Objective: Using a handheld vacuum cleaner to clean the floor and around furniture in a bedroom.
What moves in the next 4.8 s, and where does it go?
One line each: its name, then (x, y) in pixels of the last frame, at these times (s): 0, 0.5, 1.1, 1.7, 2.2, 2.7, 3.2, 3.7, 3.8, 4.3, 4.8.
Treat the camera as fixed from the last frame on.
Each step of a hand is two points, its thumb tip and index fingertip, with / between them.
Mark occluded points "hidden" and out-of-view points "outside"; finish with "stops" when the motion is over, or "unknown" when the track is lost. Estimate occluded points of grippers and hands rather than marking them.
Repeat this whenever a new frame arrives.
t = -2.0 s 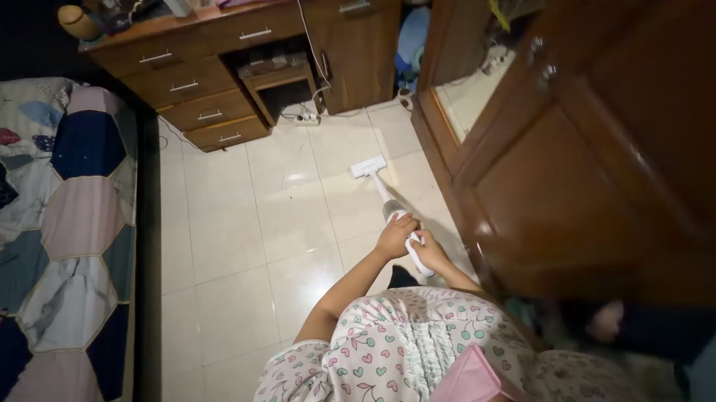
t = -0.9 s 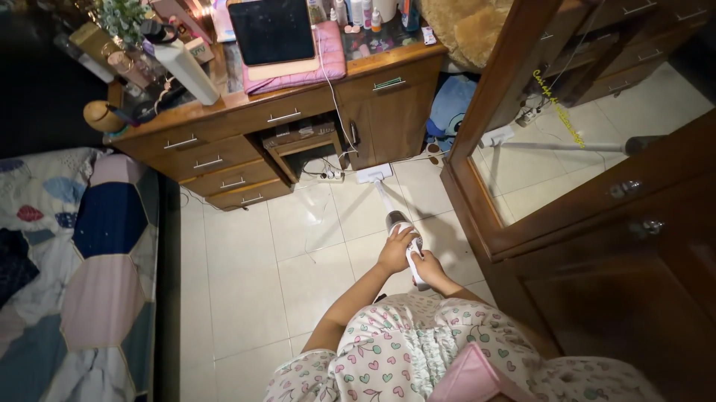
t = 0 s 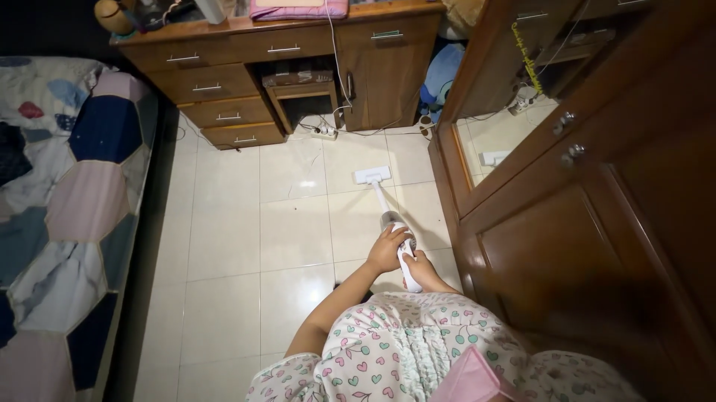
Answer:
white stick vacuum cleaner: (390, 219) (401, 280) (423, 360) outside outside outside outside outside outside outside outside
left hand: (409, 256)/(412, 236) (420, 322)/(427, 302) outside/(446, 386) outside outside outside outside outside outside outside outside
right hand: (404, 254)/(406, 253) (417, 318)/(419, 316) outside/(438, 395) outside outside outside outside outside outside outside outside

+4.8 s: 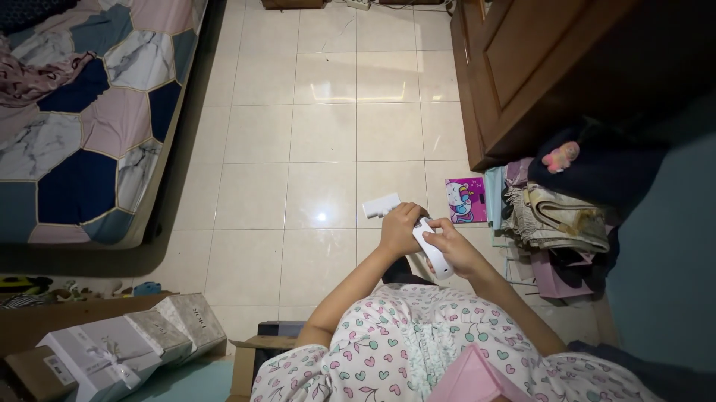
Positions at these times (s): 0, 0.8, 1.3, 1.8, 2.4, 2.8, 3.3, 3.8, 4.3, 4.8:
white stick vacuum cleaner: (412, 223) (371, 170) (354, 120) (345, 73) (337, 25) outside outside outside (340, 6) (349, 40)
left hand: (429, 232)/(424, 217) (385, 197)/(389, 182) (364, 145)/(369, 130) (355, 93)/(359, 81) (344, 44)/(350, 30) (345, 16)/outside outside outside (349, 22)/(350, 11) (361, 53)/(360, 42)
right hand: (426, 236)/(427, 227) (380, 200)/(388, 195) (362, 147)/(369, 145) (354, 100)/(360, 100) (344, 49)/(351, 50) (348, 12)/(355, 14) outside outside (346, 28)/(351, 33) (357, 64)/(364, 68)

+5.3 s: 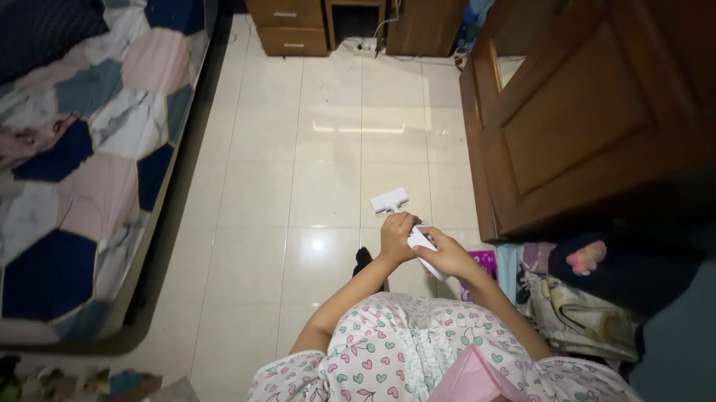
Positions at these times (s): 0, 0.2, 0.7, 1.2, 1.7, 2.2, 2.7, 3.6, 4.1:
white stick vacuum cleaner: (409, 227) (422, 263) (416, 349) (404, 398) (366, 322) (353, 308) (345, 278) (350, 234) (358, 233)
left hand: (427, 236)/(417, 224) (442, 271)/(428, 260) (445, 359)/(418, 343) outside/(414, 395) (400, 358)/(403, 342) (389, 340)/(390, 330) (376, 304)/(376, 298) (381, 256)/(378, 240) (390, 255)/(387, 243)
right hand: (415, 249)/(418, 233) (430, 284)/(430, 267) (431, 363)/(420, 339) outside/(420, 389) (402, 364)/(401, 342) (390, 350)/(387, 334) (372, 317)/(371, 309) (378, 263)/(372, 258) (389, 263)/(380, 260)

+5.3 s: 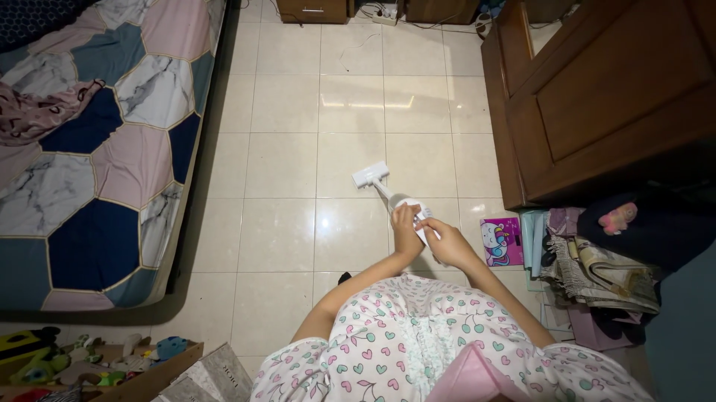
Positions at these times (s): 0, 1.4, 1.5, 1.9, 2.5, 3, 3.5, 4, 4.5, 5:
white stick vacuum cleaner: (399, 202) (403, 206) (401, 205) (402, 207) (410, 204) (411, 206) (400, 209) (396, 203) (389, 214) (396, 213)
left hand: (427, 222)/(419, 208) (444, 220)/(435, 216) (444, 218)/(434, 214) (442, 226)/(430, 217) (445, 224)/(436, 216) (442, 228)/(432, 216) (432, 232)/(425, 225) (433, 221)/(427, 216) (432, 235)/(429, 226) (437, 244)/(436, 233)
right hand: (427, 229)/(417, 229) (443, 222)/(433, 223) (442, 220)/(432, 222) (440, 229)/(429, 229) (443, 228)/(433, 229) (439, 232)/(430, 233) (429, 233)/(421, 234) (430, 224)/(424, 224) (439, 230)/(429, 232) (442, 239)/(432, 238)

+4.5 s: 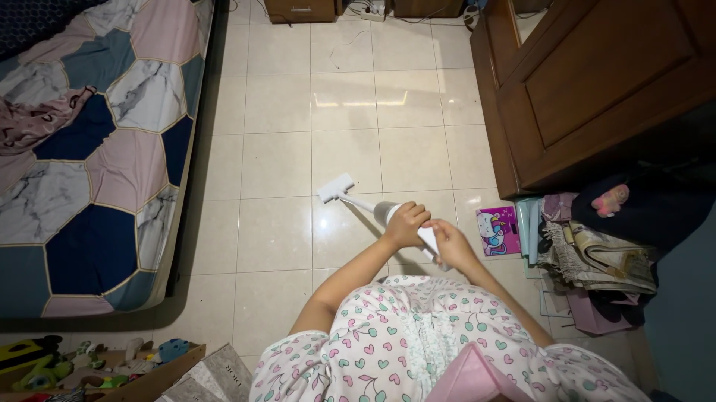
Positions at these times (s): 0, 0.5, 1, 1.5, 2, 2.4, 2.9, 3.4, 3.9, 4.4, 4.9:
white stick vacuum cleaner: (385, 211) (392, 211) (392, 210) (384, 201) (382, 155) (376, 114) (374, 94) (397, 101) (403, 130) (396, 116) (406, 147)
left hand: (428, 231)/(425, 222) (433, 240)/(432, 229) (430, 238)/(427, 230) (423, 226)/(423, 216) (417, 170)/(418, 160) (407, 123)/(405, 112) (407, 102)/(406, 92) (432, 115)/(428, 106) (442, 142)/(439, 134) (434, 132)/(431, 122) (448, 159)/(443, 153)
right hand: (434, 226)/(424, 228) (438, 235)/(428, 234) (427, 242)/(424, 235) (421, 231)/(419, 226) (417, 172)/(415, 168) (407, 123)/(404, 122) (407, 104)/(404, 102) (430, 123)/(425, 121) (444, 158)/(437, 157) (436, 143)/(430, 140) (448, 171)/(443, 167)

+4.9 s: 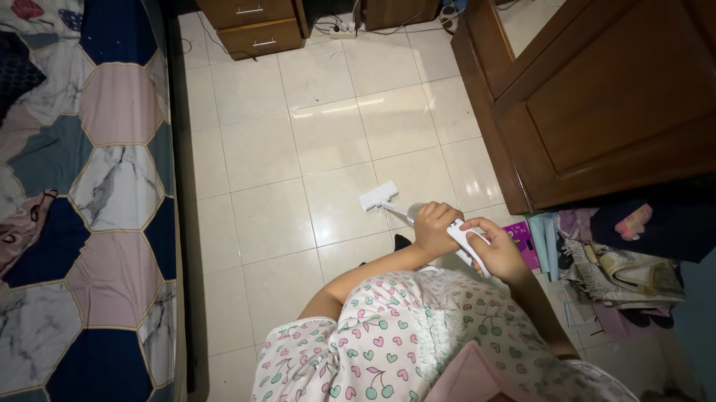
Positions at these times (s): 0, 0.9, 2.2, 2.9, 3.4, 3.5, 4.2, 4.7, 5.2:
white stick vacuum cleaner: (417, 213) (358, 110) outside (372, 14) (396, 9) (396, 2) (408, 49) (427, 24) outside
left hand: (466, 226)/(460, 221) (380, 137)/(385, 121) (356, 15)/(355, 5) (407, 31)/(408, 16) (432, 27)/(431, 13) (433, 20)/(431, 4) (428, 48)/(445, 47) (443, 39)/(461, 33) outside
right hand: (468, 238)/(461, 231) (379, 138)/(378, 136) (354, 14)/(356, 14) (408, 25)/(408, 28) (433, 25)/(433, 30) (435, 17)/(432, 23) (445, 42)/(452, 32) outside outside

